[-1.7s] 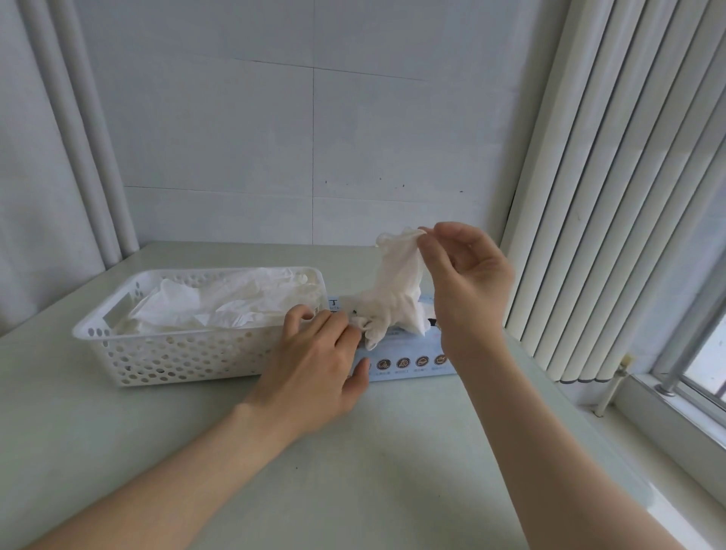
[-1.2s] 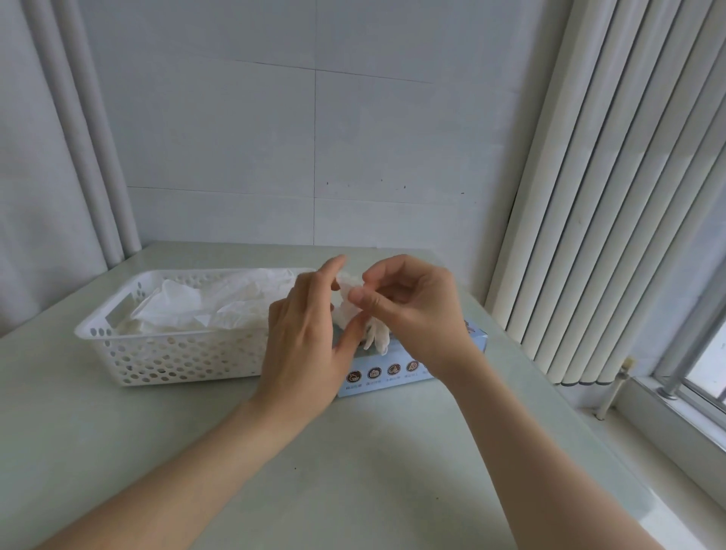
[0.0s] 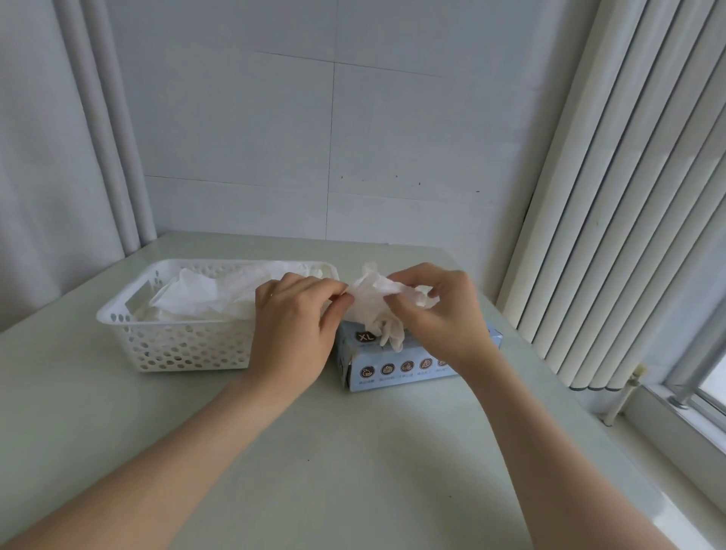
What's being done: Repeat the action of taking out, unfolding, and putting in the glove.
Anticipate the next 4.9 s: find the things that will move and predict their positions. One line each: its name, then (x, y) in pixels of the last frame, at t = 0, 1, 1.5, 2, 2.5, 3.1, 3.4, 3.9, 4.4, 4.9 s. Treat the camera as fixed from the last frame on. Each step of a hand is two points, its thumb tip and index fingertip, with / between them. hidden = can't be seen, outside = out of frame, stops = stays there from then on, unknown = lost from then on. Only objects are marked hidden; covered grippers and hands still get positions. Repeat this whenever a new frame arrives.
white disposable glove: (377, 295) (419, 277) (474, 268) (394, 304) (377, 329) (379, 291) (375, 285) (345, 262) (267, 274) (269, 293)
blue cardboard glove box: (411, 352) (426, 351) (431, 348) (418, 349) stops
left hand: (345, 297)/(343, 297) (409, 361)/(412, 309) (404, 351)/(393, 335) (378, 311)/(372, 309) (372, 279)/(380, 287) (328, 254)/(320, 259) (309, 243)/(314, 243) (281, 206)/(286, 206) (191, 228)/(190, 224) (196, 261)/(216, 244)
right hand: (397, 296)/(387, 288) (440, 253)/(431, 272) (521, 229)/(515, 239) (407, 254)/(412, 261) (372, 288)/(389, 293) (415, 263)/(422, 258) (425, 249)/(414, 269) (400, 222)/(399, 231) (293, 230)/(306, 240) (315, 238)/(291, 237)

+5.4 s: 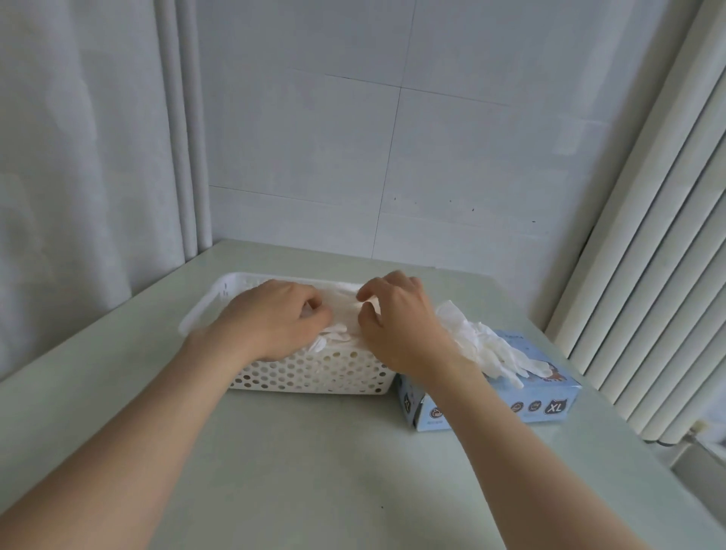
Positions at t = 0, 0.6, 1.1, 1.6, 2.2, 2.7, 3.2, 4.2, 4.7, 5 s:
white disposable glove: (338, 318) (390, 338) (390, 338) (390, 338) (390, 338) (390, 338) (390, 338) hidden hidden hidden
white disposable glove: (459, 329) (459, 329) (454, 332) (509, 294) (460, 334) (428, 326) (423, 365) (363, 304) (313, 314) (315, 319)
left hand: (328, 307)/(323, 316) (340, 287)/(337, 298) (455, 380)/(423, 358) (439, 370)/(419, 361) (415, 319)/(424, 306) (378, 283)/(368, 315) (361, 288)/(382, 299) (296, 235)/(288, 273) (249, 271)/(243, 254) (284, 280)/(305, 281)
right hand: (369, 305)/(361, 298) (398, 297)/(391, 300) (465, 322)/(465, 328) (545, 278)/(531, 282) (467, 305)/(453, 323) (453, 306)/(444, 301) (411, 333)/(412, 321) (421, 268)/(425, 286) (379, 285)/(376, 258) (359, 294)/(344, 282)

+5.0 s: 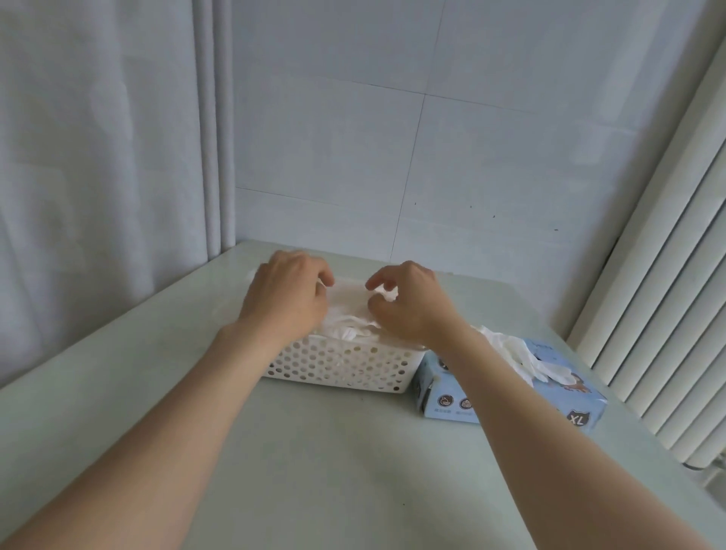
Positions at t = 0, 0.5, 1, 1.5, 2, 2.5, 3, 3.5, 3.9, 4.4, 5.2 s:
white disposable glove: (346, 312) (399, 326) (418, 339) stops
white disposable glove: (516, 354) (516, 354) (516, 354) (510, 362) (514, 355) (592, 331) (516, 375) (483, 381) (475, 396) (503, 414) (488, 388)
left hand: (310, 277)/(330, 279) (348, 282)/(339, 305) (451, 372)/(451, 366) (454, 388)/(468, 361) (456, 393)/(457, 369) (458, 395)/(455, 362) (462, 355)/(457, 310) (443, 312)/(428, 318) (421, 320)/(415, 290) (474, 341)/(461, 314) (453, 306)/(444, 318)
right hand: (382, 294)/(367, 283) (416, 308)/(386, 296) (534, 336)/(495, 319) (502, 336)/(490, 344) (513, 325)/(501, 327) (610, 283)/(593, 300) (485, 306)/(488, 311) (476, 313)/(471, 350) (477, 317)/(467, 321) (460, 326)/(477, 339) (477, 321)/(466, 334)

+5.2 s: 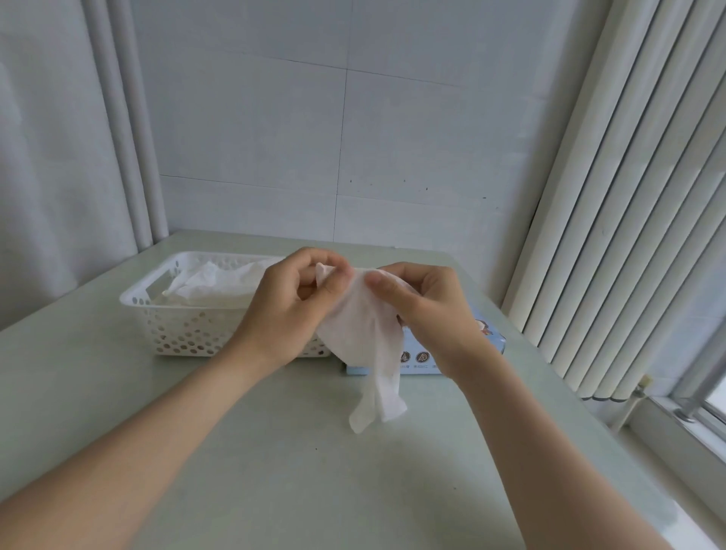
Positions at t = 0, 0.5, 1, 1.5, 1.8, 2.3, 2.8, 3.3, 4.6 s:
white disposable glove: (365, 329) (346, 312) (303, 272) (222, 253) (209, 270) (216, 268) (209, 279) stops
white disposable glove: hidden hidden hidden (333, 279) (333, 279) (333, 279) (333, 279) (393, 295) (377, 293)
left hand: (346, 263)/(346, 278) (297, 241)/(299, 266) (276, 210)/(275, 229) (190, 203)/(185, 216) (186, 235)/(167, 235) (247, 279)/(233, 307) (306, 282)/(318, 278) (378, 332)/(371, 322) (340, 285)/(342, 290)
right hand: (375, 277)/(367, 290) (372, 294)/(375, 312) (368, 247)/(373, 248) (290, 226)/(302, 244) (322, 244)/(314, 232) (291, 277)/(295, 294) (382, 293)/(353, 274) (403, 281)/(396, 286) (363, 267)/(373, 258)

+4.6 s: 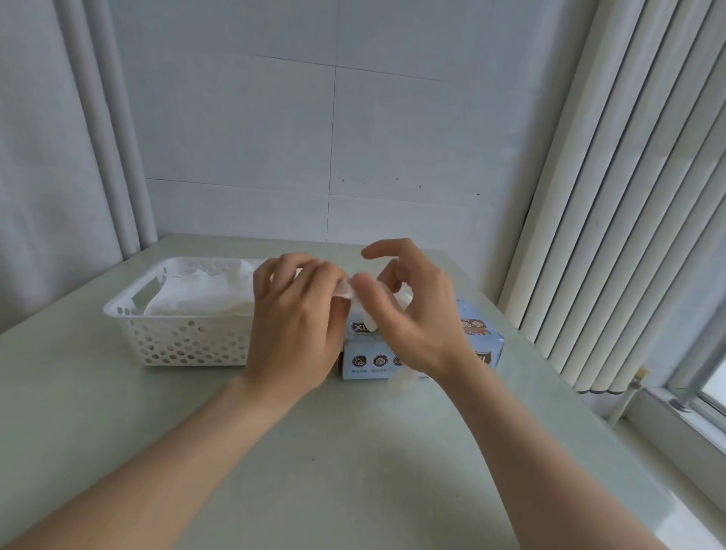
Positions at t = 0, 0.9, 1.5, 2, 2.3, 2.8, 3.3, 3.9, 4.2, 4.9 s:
white disposable glove: (369, 301) (346, 331) (327, 298) (285, 276) (259, 269) (264, 290) (277, 290) (250, 287) (243, 284) (223, 288)
left hand: (332, 289)/(334, 293) (318, 255)/(318, 269) (282, 220)/(265, 252) (226, 201)/(231, 232) (190, 216)/(187, 211) (160, 260)/(183, 247) (234, 285)/(252, 292) (240, 286)/(222, 321) (237, 263)/(226, 298) (360, 328)/(359, 325)
right hand: (356, 270)/(366, 260) (368, 313)/(347, 298) (351, 274)/(361, 293) (316, 242)/(334, 244) (279, 232)/(306, 228) (325, 242)/(307, 226) (321, 273)/(311, 262) (285, 298)/(296, 314) (280, 284)/(296, 305) (399, 327)/(377, 291)

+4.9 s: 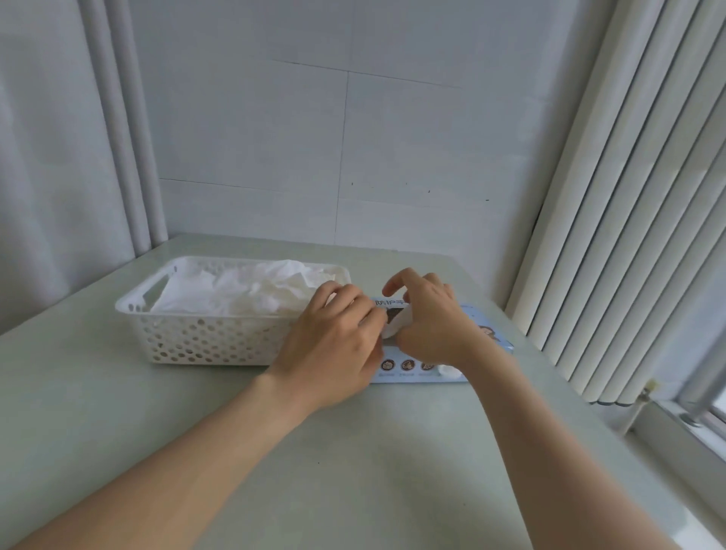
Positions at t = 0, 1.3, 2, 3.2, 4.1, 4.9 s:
white disposable glove: (399, 323) (387, 314) (376, 300) (352, 306) (355, 283) (249, 276)
left hand: (370, 331)/(368, 329) (334, 296)/(345, 290) (350, 280)/(342, 285) (342, 270)/(335, 232) (298, 213)/(290, 226) (170, 241)/(206, 235)
right hand: (408, 332)/(387, 295) (414, 290)/(400, 297) (392, 253)/(389, 296) (360, 272)/(362, 278) (395, 264)/(392, 264) (300, 250)/(313, 230)

